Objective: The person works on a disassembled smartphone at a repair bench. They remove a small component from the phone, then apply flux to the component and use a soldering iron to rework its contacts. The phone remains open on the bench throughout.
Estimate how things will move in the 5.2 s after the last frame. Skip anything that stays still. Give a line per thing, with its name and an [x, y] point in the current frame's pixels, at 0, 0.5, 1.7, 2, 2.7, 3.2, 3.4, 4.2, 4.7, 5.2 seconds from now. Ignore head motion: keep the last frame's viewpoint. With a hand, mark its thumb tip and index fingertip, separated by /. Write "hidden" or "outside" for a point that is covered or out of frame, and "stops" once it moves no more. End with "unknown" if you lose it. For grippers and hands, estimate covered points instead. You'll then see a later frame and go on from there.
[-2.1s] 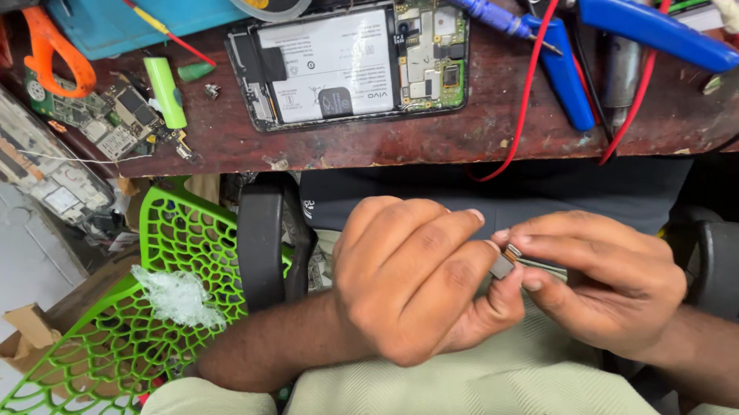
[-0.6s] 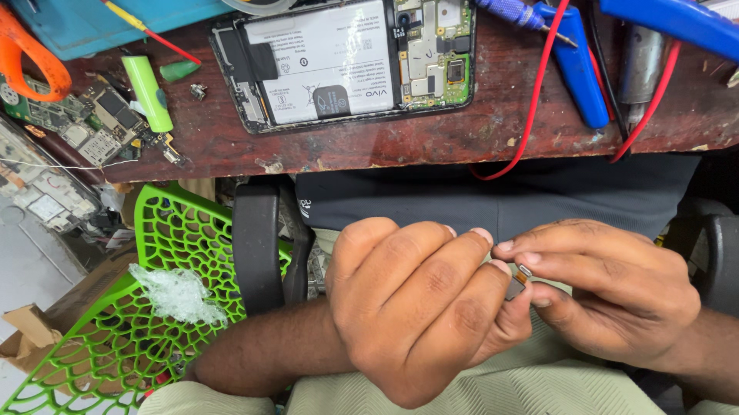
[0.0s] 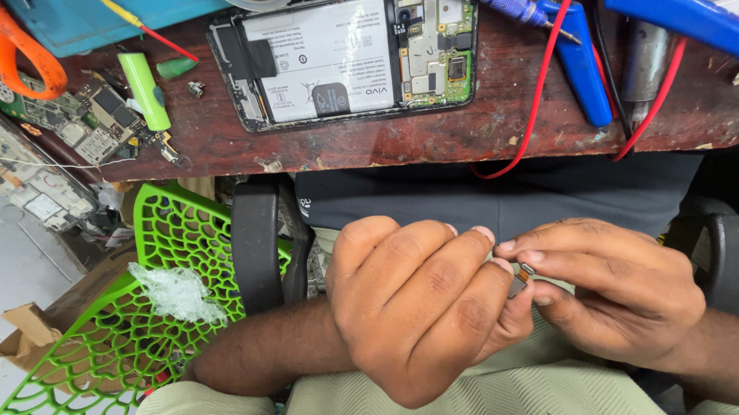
small silver phone component with flex connector: [518, 282] [519, 283] [474, 171] [470, 179] [507, 141] [504, 150] [499, 175] [497, 189] [484, 161] [483, 182]
left hand: [510, 266]/[499, 252] [504, 263]/[497, 251] [475, 171]/[459, 163] [475, 176]/[452, 174] [508, 154]/[484, 140] [508, 164]/[489, 154] [511, 178]/[485, 169] [498, 192]/[480, 180] [483, 168]/[469, 165] [485, 182]/[470, 171]
right hand: [530, 284]/[530, 248] [529, 286]/[532, 252] [507, 182]/[511, 168] [494, 203]/[502, 192] [559, 160]/[573, 151] [574, 156]/[576, 159] [550, 188]/[594, 170] [521, 196]/[529, 183] [509, 195]/[563, 166] [514, 204]/[582, 173]

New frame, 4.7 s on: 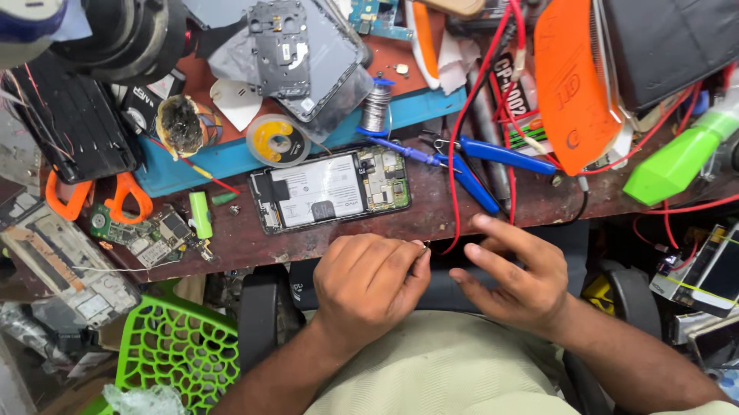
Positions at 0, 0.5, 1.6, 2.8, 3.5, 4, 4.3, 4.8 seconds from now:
small silver phone component with flex connector: [424, 246] [427, 259] [419, 259] [432, 276] [430, 282] [420, 253] [422, 248] [420, 242]
flux syringe with dark label: hidden hidden [538, 36] [543, 35] [582, 24] [559, 224] [497, 256] [470, 248]
orange 11D screen protector card: [574, 86] [574, 86] outside [579, 150] stops
left hand: [426, 250]/[414, 249] [429, 260]/[416, 253] [424, 259]/[412, 251] [436, 279]/[423, 272] [435, 284]/[421, 278] [426, 259]/[409, 261] [426, 254]/[413, 250] [426, 249]/[412, 238]
right hand: [453, 270]/[476, 245] [455, 275]/[483, 247] outside outside outside [703, 181]/[633, 195] [679, 380]/[585, 318] [653, 340]/[556, 305]

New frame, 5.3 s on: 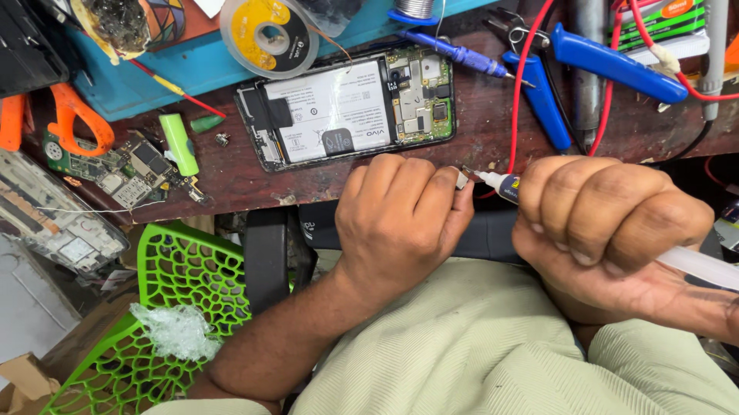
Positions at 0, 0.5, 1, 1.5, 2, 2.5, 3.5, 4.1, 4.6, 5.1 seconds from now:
small silver phone component with flex connector: [462, 179] [462, 179] [462, 179] [461, 181] [474, 174] [491, 190] stops
flux syringe with dark label: [513, 188] [511, 189] [510, 191] [515, 195] [573, 204] [585, 230] [573, 225] [575, 228] stops
left hand: [467, 187]/[450, 174] [466, 185]/[451, 176] [466, 185]/[451, 176] [465, 187]/[451, 176] [472, 189]/[463, 165] [480, 202]/[486, 174] [482, 203]/[489, 175] [481, 202]/[488, 172] [486, 203]/[490, 176] [497, 210]/[487, 180]
right hand: outside/[621, 263] [710, 294]/[616, 263] outside/[614, 266] [594, 288]/[617, 267] outside/[699, 292] [683, 282]/[696, 306] [644, 285]/[674, 296] [589, 275]/[636, 294] [593, 280]/[648, 307] [573, 264]/[621, 300]

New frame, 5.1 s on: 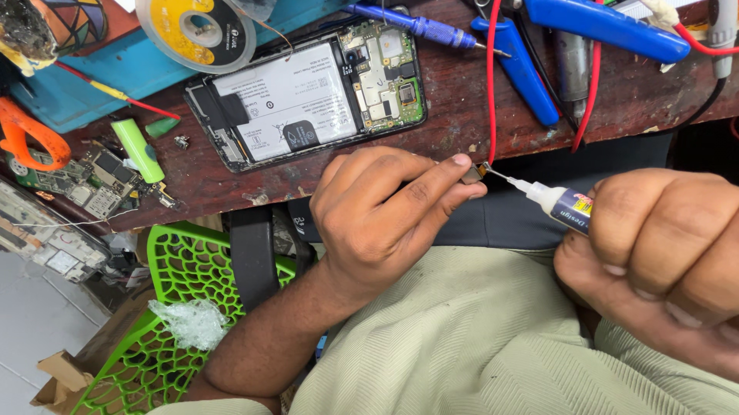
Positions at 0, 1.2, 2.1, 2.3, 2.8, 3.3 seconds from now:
flux syringe with dark label: [576, 211] [579, 208] [572, 204] [571, 205] [570, 204] [587, 200]
right hand: [573, 245]/[627, 282] [576, 238]/[631, 270] [566, 251]/[627, 273] [565, 259]/[628, 280] [564, 244]/[619, 270] [576, 256]/[661, 282]

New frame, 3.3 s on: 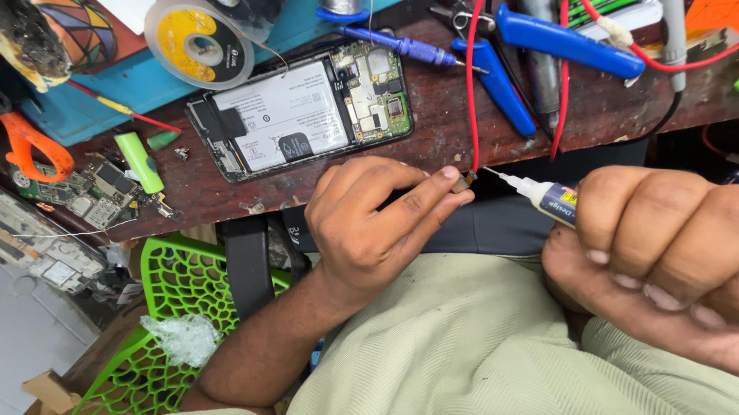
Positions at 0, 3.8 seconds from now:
small silver phone component with flex connector: [462, 182] [447, 188]
flux syringe with dark label: [562, 204] outside
left hand: [465, 200]/[452, 172] [451, 191]/[434, 183]

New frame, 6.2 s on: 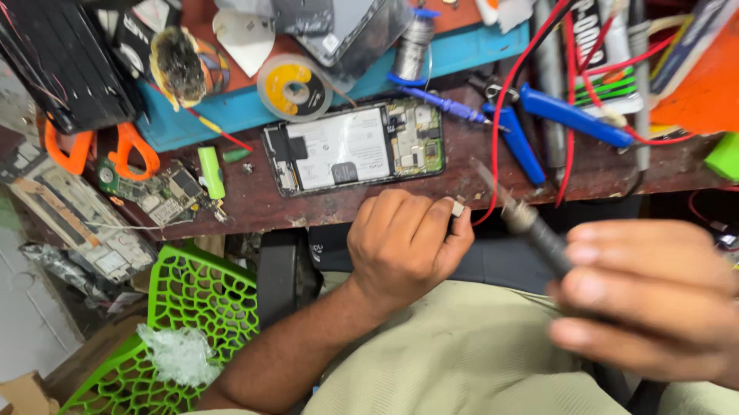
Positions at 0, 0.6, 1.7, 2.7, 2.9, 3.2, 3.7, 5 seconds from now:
soldering iron with dark gray handle: [554, 251] [666, 182] [543, 237] [566, 245] [564, 244] [560, 242] [561, 243] [568, 224]
left hand: [462, 211]/[446, 203] [460, 206]/[447, 199] [457, 211]/[443, 196] [458, 208]/[445, 198] [458, 208]/[445, 198] [458, 209]/[446, 197] [459, 210]/[446, 198] [480, 216]/[446, 198]
right hand: [531, 282]/[558, 278] [610, 200]/[662, 198] [523, 241]/[560, 221] [515, 224]/[563, 209] [514, 224]/[562, 210] [513, 226]/[563, 211] [510, 224]/[561, 211] [567, 247]/[597, 223]

